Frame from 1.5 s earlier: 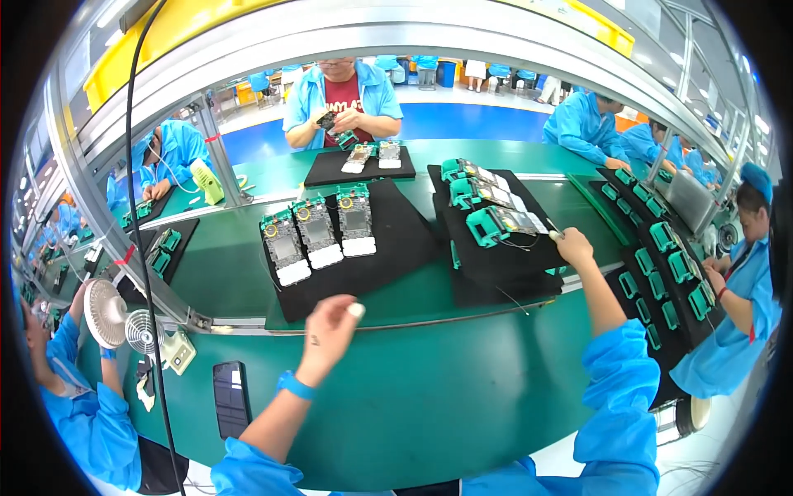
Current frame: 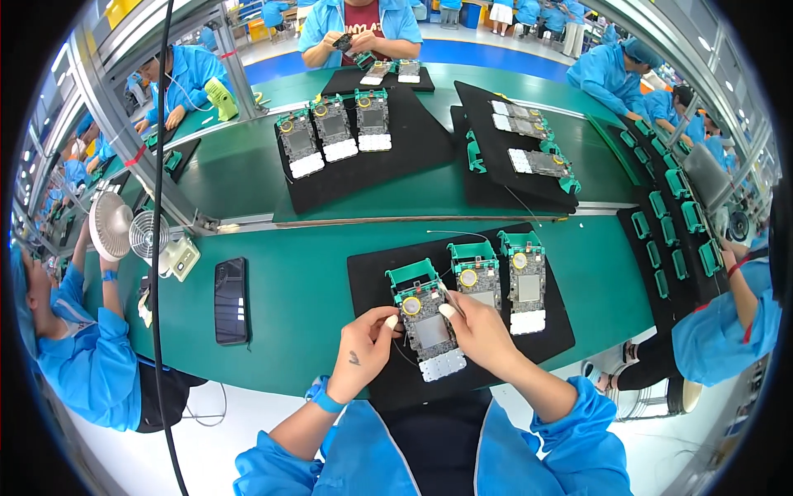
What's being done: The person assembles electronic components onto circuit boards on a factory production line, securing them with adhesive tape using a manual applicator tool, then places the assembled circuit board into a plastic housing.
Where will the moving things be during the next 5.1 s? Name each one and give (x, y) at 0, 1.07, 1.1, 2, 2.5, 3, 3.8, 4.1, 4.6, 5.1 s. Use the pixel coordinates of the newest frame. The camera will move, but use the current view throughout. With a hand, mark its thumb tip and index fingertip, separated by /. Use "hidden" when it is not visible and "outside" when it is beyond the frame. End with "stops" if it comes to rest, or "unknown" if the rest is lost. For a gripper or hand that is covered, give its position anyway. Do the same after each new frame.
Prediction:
circuit board with green housing: (428, 322) (416, 332) (416, 333) (417, 331) (417, 333) (418, 331) (418, 332) (417, 331) (413, 319) (409, 313)
circuit board with green housing: (480, 283) (480, 283) (480, 283) (480, 283) (480, 283) (480, 283) (480, 283) (480, 283) (489, 294) (483, 305)
metal tweezers with white tip: (446, 295) (424, 334) (423, 337) (443, 308) (420, 329) (444, 310) (441, 342) (441, 345) (511, 298) (498, 280)
left hand: (393, 320)/(397, 309) (398, 338)/(406, 326) (398, 338)/(405, 327) (403, 338)/(404, 327) (399, 338)/(402, 322) (402, 338)/(403, 327) (402, 340)/(401, 330) (403, 343)/(401, 332) (398, 323)/(400, 308) (450, 308)/(458, 287)
right hand: (447, 311)/(444, 299) (429, 340)/(424, 323) (429, 341)/(423, 324) (447, 326)/(438, 306) (426, 339)/(422, 321) (449, 326)/(442, 305) (457, 360)/(427, 336) (457, 361)/(425, 339) (515, 311)/(512, 291) (491, 299)/(483, 303)

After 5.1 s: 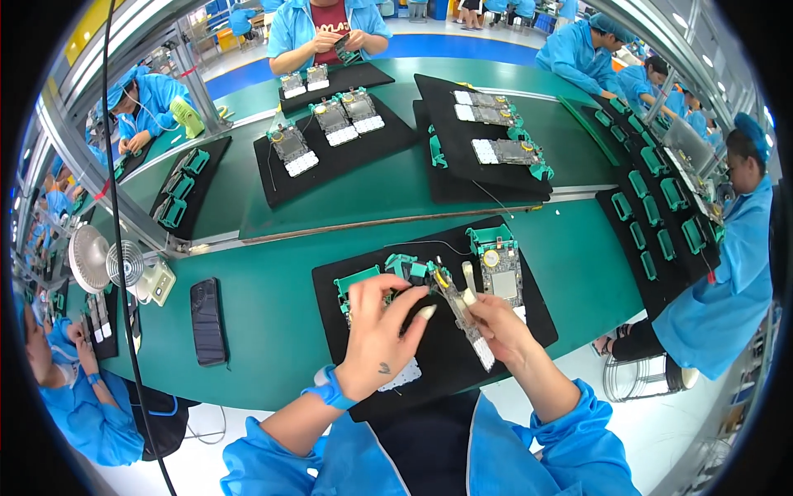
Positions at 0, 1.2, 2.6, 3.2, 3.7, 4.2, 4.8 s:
circuit board with green housing: (454, 308) (449, 322) (450, 320) (437, 308) (433, 300) stops
circuit board with green housing: (501, 270) (501, 270) (501, 270) (501, 270) (516, 297) (505, 301) (503, 305)
metal tweezers with white tip: (470, 279) (449, 320) (464, 324) (519, 269) (519, 274) (524, 278) (504, 303)
left hand: (418, 314)/(422, 292) (429, 325)/(438, 311) (433, 327)/(431, 317) (426, 315)/(425, 304) (494, 290)/(509, 274) (478, 301)/(485, 290) (482, 307)/(488, 297)
right hand: (464, 299)/(456, 304) (460, 326)/(454, 310) (479, 343)/(461, 318) (503, 297)/(516, 269) (521, 287)/(512, 294) (518, 294)/(509, 289) (508, 311)/(511, 297)

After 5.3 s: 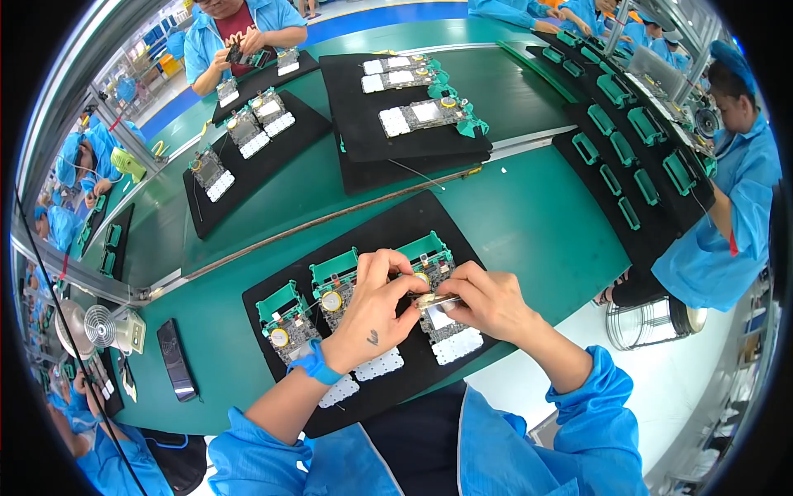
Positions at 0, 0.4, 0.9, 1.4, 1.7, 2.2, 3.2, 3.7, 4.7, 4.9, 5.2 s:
black foam tray: (374, 312) (374, 312) (374, 312) (374, 312) (374, 312) (333, 318) (237, 157) stops
circuit board with green housing: (299, 342) (299, 342) (299, 342) (299, 342) (299, 342) (269, 354) (192, 175) stops
circuit board with green housing: (349, 314) (349, 314) (349, 314) (349, 314) (349, 314) (306, 321) (220, 149) stops
circuit board with green housing: (439, 300) (440, 300) (441, 301) (439, 301) (439, 298) (390, 295) (271, 125) stops
black foam tray: (404, 107) (404, 107) (404, 107) (404, 107) (404, 107) (404, 107) (404, 107) (416, 132) (391, 336) stops
circuit board with green housing: (396, 63) (396, 63) (396, 63) (396, 63) (396, 63) (396, 63) (396, 63) (395, 82) (345, 321) (350, 319) (353, 333)
circuit board with green housing: (399, 79) (399, 79) (399, 79) (399, 79) (399, 79) (399, 79) (399, 79) (414, 101) (397, 288) (410, 280) (407, 284)
circuit board with green housing: (426, 117) (426, 117) (426, 117) (426, 117) (426, 117) (426, 117) (426, 117) (470, 139) (440, 257) stops
metal tweezers with white tip: (440, 300) (456, 270) (467, 277) (458, 306) (468, 292) (462, 247) (421, 174) (503, 175) (383, 333) (411, 310) (385, 290)
left hand: (420, 305)/(422, 292) (422, 304)/(423, 293) (420, 306)/(416, 296) (423, 306)/(421, 297) (378, 320)/(368, 299) (240, 361)/(245, 348) (205, 235)/(195, 224) (276, 177)/(315, 177) (323, 344)/(318, 318) (320, 334)/(321, 310) (318, 338)/(328, 319)
right hand: (447, 302)/(446, 288) (461, 292)/(454, 268) (480, 296)/(471, 270) (471, 327)/(443, 298) (475, 310)/(469, 281) (439, 272)/(459, 268) (408, 176)/(395, 195) (475, 182)/(486, 186) (403, 334)/(381, 316) (415, 319)/(403, 296) (376, 311)/(367, 305)

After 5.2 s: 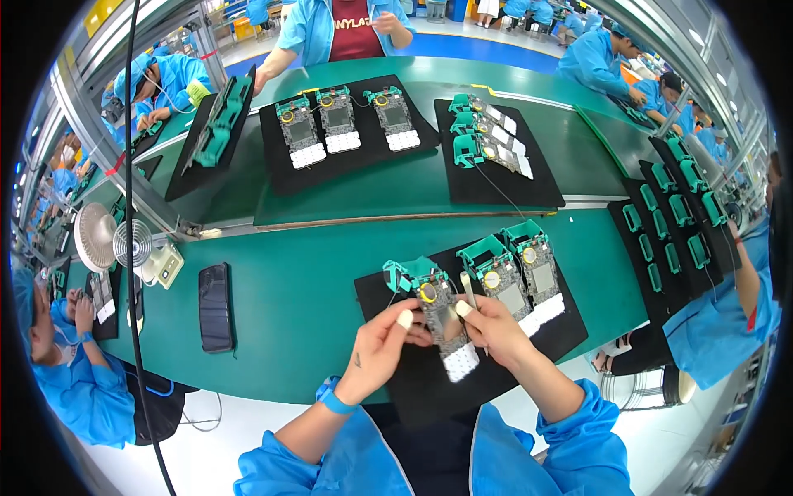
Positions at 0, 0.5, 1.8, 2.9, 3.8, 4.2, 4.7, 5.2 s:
circuit board with green housing: (502, 285) (502, 285) (502, 285) (502, 285) (498, 289) (501, 317) (510, 319) (497, 316)
metal tweezers with white tip: (468, 290) (469, 305) (467, 299) (448, 329) (522, 275) (520, 283) (512, 296) (512, 304)
left hand: (409, 317)/(419, 303) (403, 337)/(405, 326) (412, 337)/(413, 324) (416, 337)/(417, 325) (436, 348)/(443, 331) (462, 320)/(469, 303) (484, 310)/(497, 295) (481, 316)/(489, 308)
right hand: (457, 307)/(446, 301) (452, 319)/(446, 312) (464, 313)/(458, 291) (465, 349)/(446, 323) (520, 291)/(523, 276) (515, 295)/(507, 302) (517, 306)/(504, 315) (507, 315)/(510, 303)

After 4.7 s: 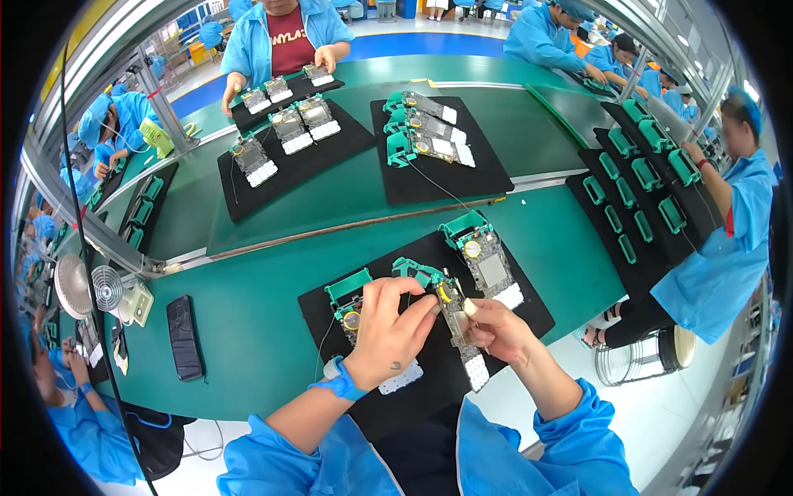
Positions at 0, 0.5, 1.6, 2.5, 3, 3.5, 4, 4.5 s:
circuit board with green housing: (454, 320) (444, 317) (447, 317) (447, 317) (442, 317) (426, 301) (415, 292) (415, 292)
circuit board with green housing: (486, 260) (486, 260) (486, 260) (486, 260) (486, 260) (484, 262) (514, 285) (501, 292)
metal tweezers with white tip: (461, 293) (464, 301) (478, 289) (471, 300) (457, 323) (505, 260) (514, 264) (510, 277)
left hand: (426, 313)/(433, 297) (428, 318)/(434, 309) (428, 321)/(431, 310) (425, 321)/(424, 312) (427, 322)/(423, 315) (414, 302)/(413, 294) (482, 278)/(489, 262) (470, 297)/(479, 286)
right hand: (467, 303)/(456, 314) (460, 313)/(463, 300) (476, 309)/(472, 283) (482, 325)/(473, 294) (471, 344)/(448, 317) (495, 282)/(502, 262) (514, 275)/(502, 282) (503, 288)/(497, 286)

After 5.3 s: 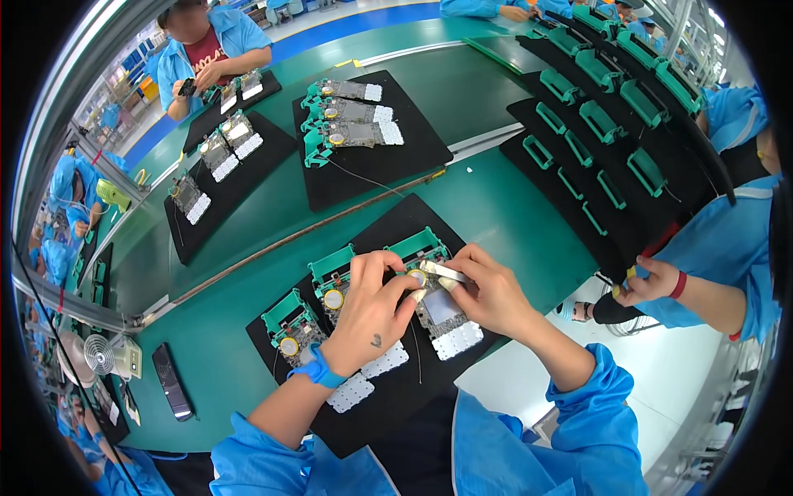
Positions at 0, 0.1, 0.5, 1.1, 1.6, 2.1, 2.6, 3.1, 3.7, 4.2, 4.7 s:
black foam tray: (382, 326) (382, 326) (382, 326) (382, 326) (382, 326) (382, 326) (382, 326) (382, 326) (382, 326) (382, 326) (302, 351)
circuit board with green housing: (307, 348) (307, 348) (307, 348) (307, 348) (307, 348) (307, 348) (307, 348) (307, 348) (307, 348) (307, 348) (240, 377)
circuit board with green housing: (348, 308) (348, 308) (348, 308) (348, 308) (348, 308) (348, 308) (348, 308) (348, 308) (348, 308) (348, 308) (268, 342)
circuit board with green housing: (436, 295) (436, 295) (430, 293) (430, 293) (436, 297) (442, 296) (446, 294) (445, 295) (438, 292) (448, 284) (363, 307)
metal tweezers with white tip: (444, 272) (445, 273) (438, 286) (415, 325) (450, 276) (442, 286) (469, 262) (473, 269) (457, 298) (512, 260) (422, 270)
left hand: (413, 299)/(416, 281) (414, 302)/(416, 284) (410, 313)/(396, 297) (388, 323)/(394, 309) (420, 308)/(421, 298) (418, 300)/(419, 287) (424, 300)/(423, 289) (423, 299)/(419, 292) (424, 300)/(421, 291) (302, 347)/(282, 325) (224, 395)/(219, 373)
right hand: (453, 289)/(445, 269) (456, 292)/(446, 271) (450, 302)/(438, 281) (434, 335)/(432, 320) (444, 294)/(442, 287) (456, 292)/(447, 281) (473, 280)/(465, 259) (488, 294)/(478, 264) (471, 321)/(444, 293) (500, 278)/(512, 258) (400, 297)/(423, 290)

